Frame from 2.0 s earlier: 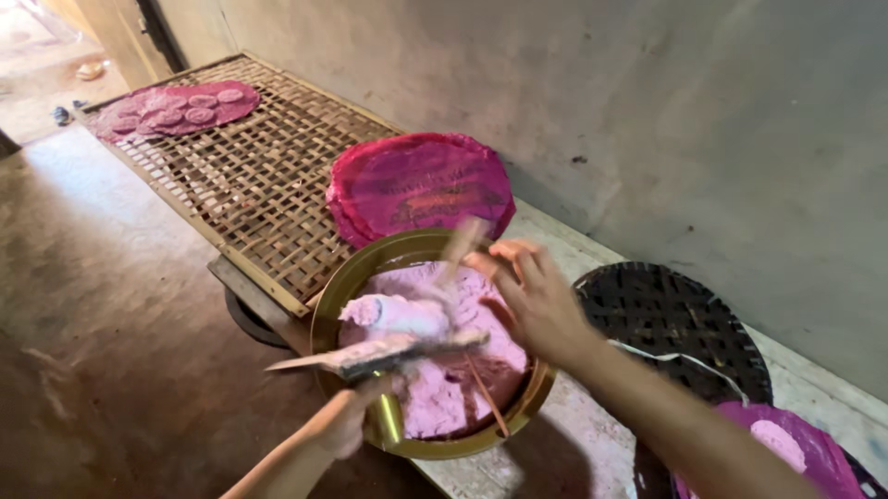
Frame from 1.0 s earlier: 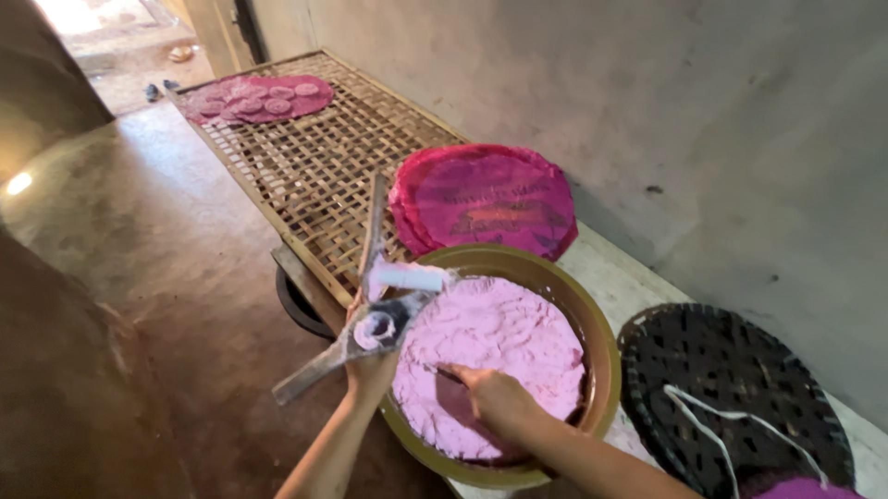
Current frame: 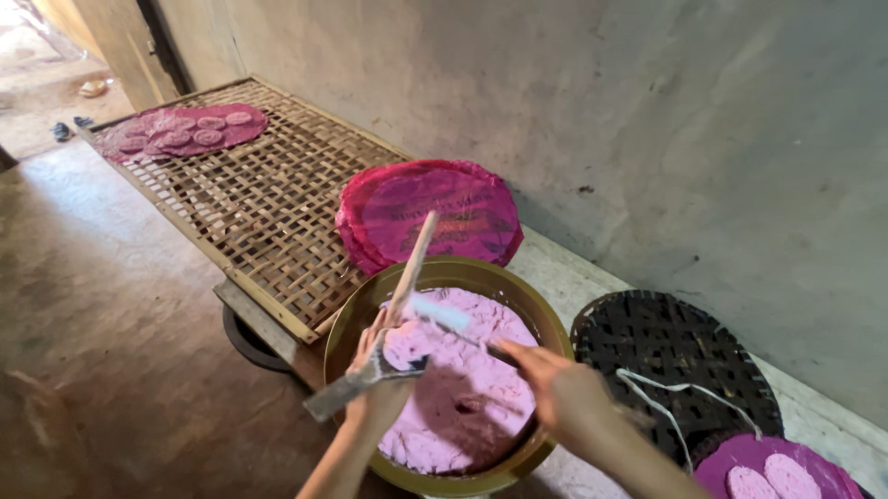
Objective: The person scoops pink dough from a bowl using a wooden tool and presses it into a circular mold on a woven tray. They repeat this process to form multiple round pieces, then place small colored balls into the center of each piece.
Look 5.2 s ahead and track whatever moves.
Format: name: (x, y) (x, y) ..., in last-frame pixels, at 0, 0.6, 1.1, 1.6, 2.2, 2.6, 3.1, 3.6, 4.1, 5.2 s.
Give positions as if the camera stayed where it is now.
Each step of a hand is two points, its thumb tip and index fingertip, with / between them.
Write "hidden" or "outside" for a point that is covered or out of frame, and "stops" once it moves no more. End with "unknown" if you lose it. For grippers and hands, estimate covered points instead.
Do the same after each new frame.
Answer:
wooden dough press with brass barrel: (388, 349) (408, 331) (432, 376) (424, 368) (423, 378) (383, 330) (368, 293) (615, 443) outside outside
wooden-handled spatula: (534, 369) (488, 394) (536, 384) (534, 372) (545, 391) (472, 405) (480, 401) (505, 381) stops
left hand: (423, 358)/(414, 326) (417, 339)/(406, 304) (459, 403)/(444, 343) (440, 390)/(433, 348) (424, 379)/(424, 339) (394, 344)/(381, 305) (391, 297)/(370, 281) (577, 490)/(602, 471) outside (749, 442)/(777, 454)
right hand: (524, 410)/(506, 351) (486, 398)/(475, 364) (482, 400)/(484, 392) (477, 395)/(476, 387) (485, 399)/(483, 391) (469, 401)/(449, 361) (475, 403)/(461, 367) (732, 424)/(708, 341) outside outside

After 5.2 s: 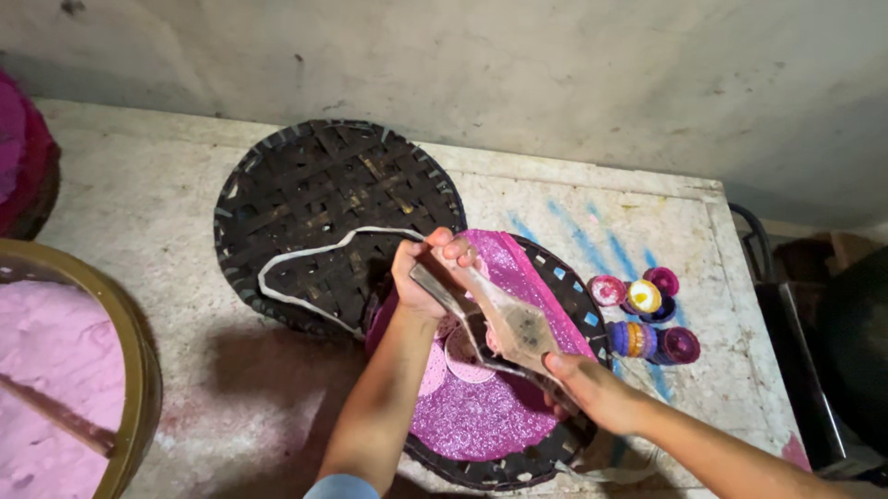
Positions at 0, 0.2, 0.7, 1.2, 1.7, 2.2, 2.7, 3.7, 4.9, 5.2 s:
wooden dough press with brass barrel: (506, 335) (511, 336) (525, 327) (600, 357) (662, 407) (666, 417) (519, 403) (478, 370) (460, 364) (554, 366)
thin white ring mold: (469, 358) (469, 358) (469, 358) (471, 348) (472, 345) (455, 408) (455, 407) (455, 407) (455, 407) (453, 400)
left hand: (419, 247)/(439, 247) (421, 246)/(441, 246) (446, 283)/(458, 279) (457, 369)/(453, 322) (464, 374)/(460, 296) (454, 441)/(436, 356) (393, 332)/(450, 295) (365, 316)/(379, 318) (345, 299)/(379, 298) (450, 418)/(443, 338)
right hand: (557, 354)/(549, 396) (561, 353)/(561, 396) (577, 356)/(551, 388) (639, 423)/(567, 380) (688, 493)/(620, 406) outside/(628, 416) (589, 424)/(538, 446) (523, 387)/(547, 402) (509, 377)/(507, 374) (608, 437)/(554, 391)

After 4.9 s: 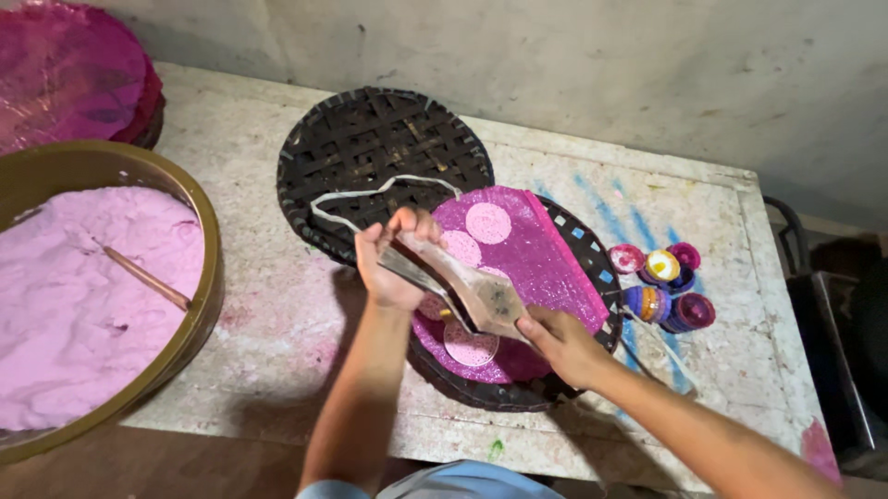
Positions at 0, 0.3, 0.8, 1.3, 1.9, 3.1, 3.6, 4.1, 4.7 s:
wooden dough press with brass barrel: (479, 302) (566, 312) (655, 354) (632, 344) (521, 313) (578, 275) (317, 407) (90, 349) outside
wooden-handled spatula: (143, 276) (143, 276) (143, 276) (143, 276) (143, 276) (143, 276) (143, 276) (143, 276) (167, 232)
thin white ring mold: (472, 340) (470, 338) (515, 339) (521, 332) (527, 336) (527, 336) hidden hidden hidden
left hand: (383, 228)/(413, 231) (466, 360)/(467, 286) (506, 374)/(513, 303) (517, 350)/(513, 307) (423, 242)/(449, 260) (507, 264)/(512, 284) (267, 371)/(304, 367) outside/(62, 351) outside
right hand: (524, 320)/(523, 326) (612, 372)/(566, 341) (685, 417)/(622, 383) (671, 409)/(622, 398) (565, 328)/(573, 358) (633, 317)/(632, 308) (392, 429)/(424, 382) (208, 273)/(182, 258) (197, 252)/(182, 235)

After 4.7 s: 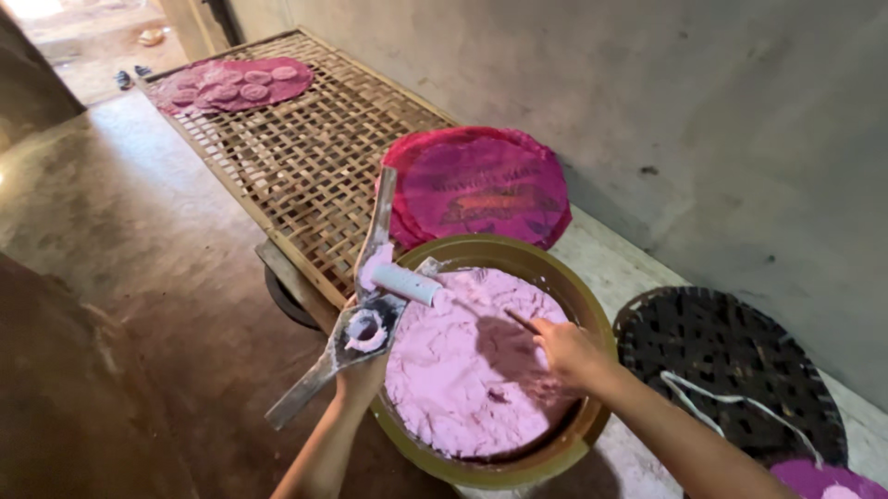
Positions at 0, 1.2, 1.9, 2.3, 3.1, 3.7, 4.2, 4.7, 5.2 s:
wooden dough press with brass barrel: (372, 308) (457, 326) (430, 290) (441, 293) (459, 342) (429, 300) (422, 272) (677, 477) outside
wooden-handled spatula: (534, 330) (604, 329) (524, 387) (542, 383) (616, 356) (504, 375) (509, 369) (542, 361) (542, 361)
left hand: (392, 323)/(374, 298) (470, 342)/(467, 292) (441, 303)/(427, 264) (444, 299)/(429, 252) (469, 350)/(474, 320) (435, 300)/(425, 269) (438, 269)/(414, 243) (615, 496)/(638, 460) outside
right hand: (531, 350)/(523, 328) (554, 348)/(545, 334) (521, 393)/(509, 351) (533, 380)/(521, 350) (543, 372)/(535, 357) (495, 370)/(485, 326) (501, 373)/(492, 337) (825, 479)/(764, 378) outside

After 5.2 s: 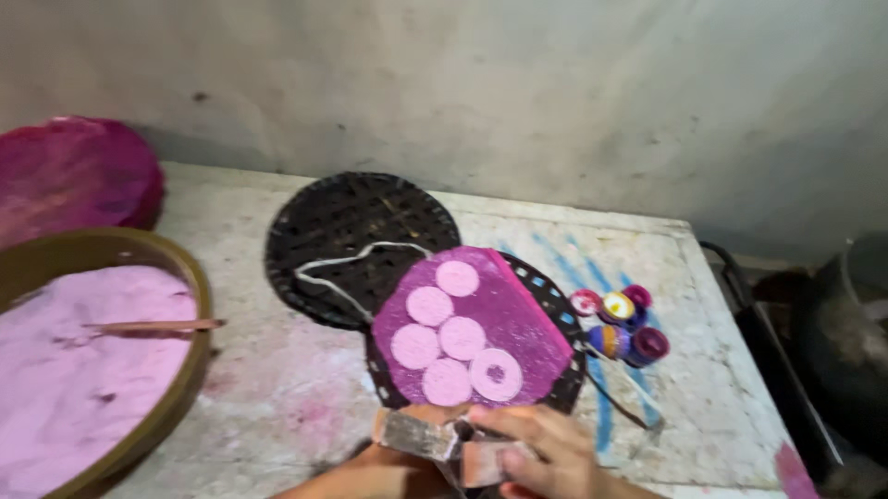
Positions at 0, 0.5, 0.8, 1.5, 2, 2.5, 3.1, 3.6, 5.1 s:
wooden dough press with brass barrel: (465, 450) (546, 344) (545, 363) (534, 354) (568, 356) (636, 389) (659, 407) (530, 331) (509, 292)
thin white ring mold: (495, 374) (495, 374) (495, 374) (495, 374) (495, 374) (506, 374) (500, 310) hidden (496, 313)
left hand: (475, 445)/(475, 424) (488, 347)/(528, 278) (460, 283)/(484, 278) (462, 276)/(484, 281) (473, 391)/(489, 355) (501, 412)/(503, 338) (477, 326)/(480, 316) (434, 243)/(490, 237) (437, 240)/(447, 245)
right hand: (501, 480)/(500, 453) (616, 368)/(568, 410) (597, 375)/(594, 430) (583, 377)/(584, 417) (613, 392)/(580, 410) (680, 446)/(611, 413) (700, 461)/(634, 416) (578, 340)/(560, 382) (540, 294)/(561, 332)

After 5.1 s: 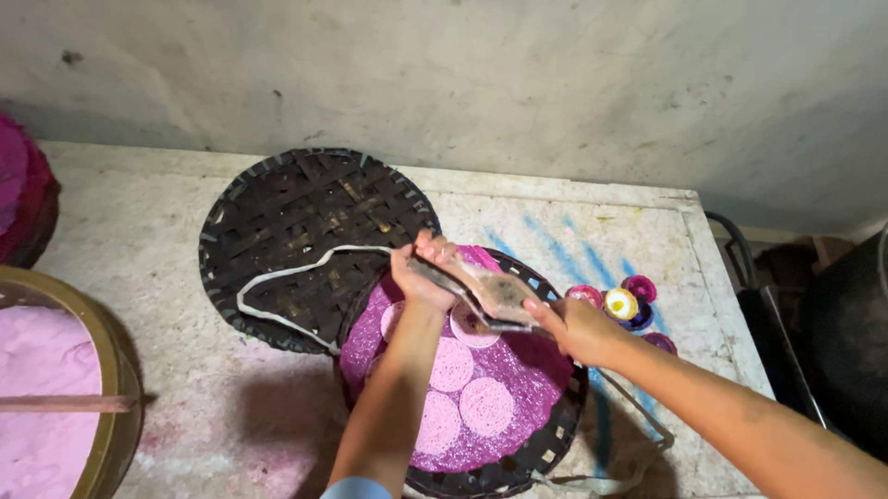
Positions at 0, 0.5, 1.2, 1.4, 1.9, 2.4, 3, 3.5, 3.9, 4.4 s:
wooden dough press with brass barrel: (490, 301) (479, 283) (641, 367) (680, 403) (624, 391) outside outside outside outside outside
wooden-handled spatula: (58, 403) (58, 403) (58, 403) (58, 403) (58, 403) (58, 403) (72, 364) (80, 340) outside (30, 412)
thin white ring mold: (475, 324) (475, 324) (487, 317) (525, 350) (521, 362) (521, 362) hidden hidden hidden hidden
left hand: (403, 239)/(415, 244) (395, 216)/(416, 221) (486, 351)/(486, 283) (518, 380)/(527, 316) (509, 421)/(511, 352) outside outside outside outside outside
right hand: (525, 305)/(549, 342) (519, 295)/(527, 318) (675, 428)/(606, 403) (710, 469)/(634, 433) (647, 475)/(614, 441) outside (24, 440)/outside (81, 368)/(53, 353) outside outside

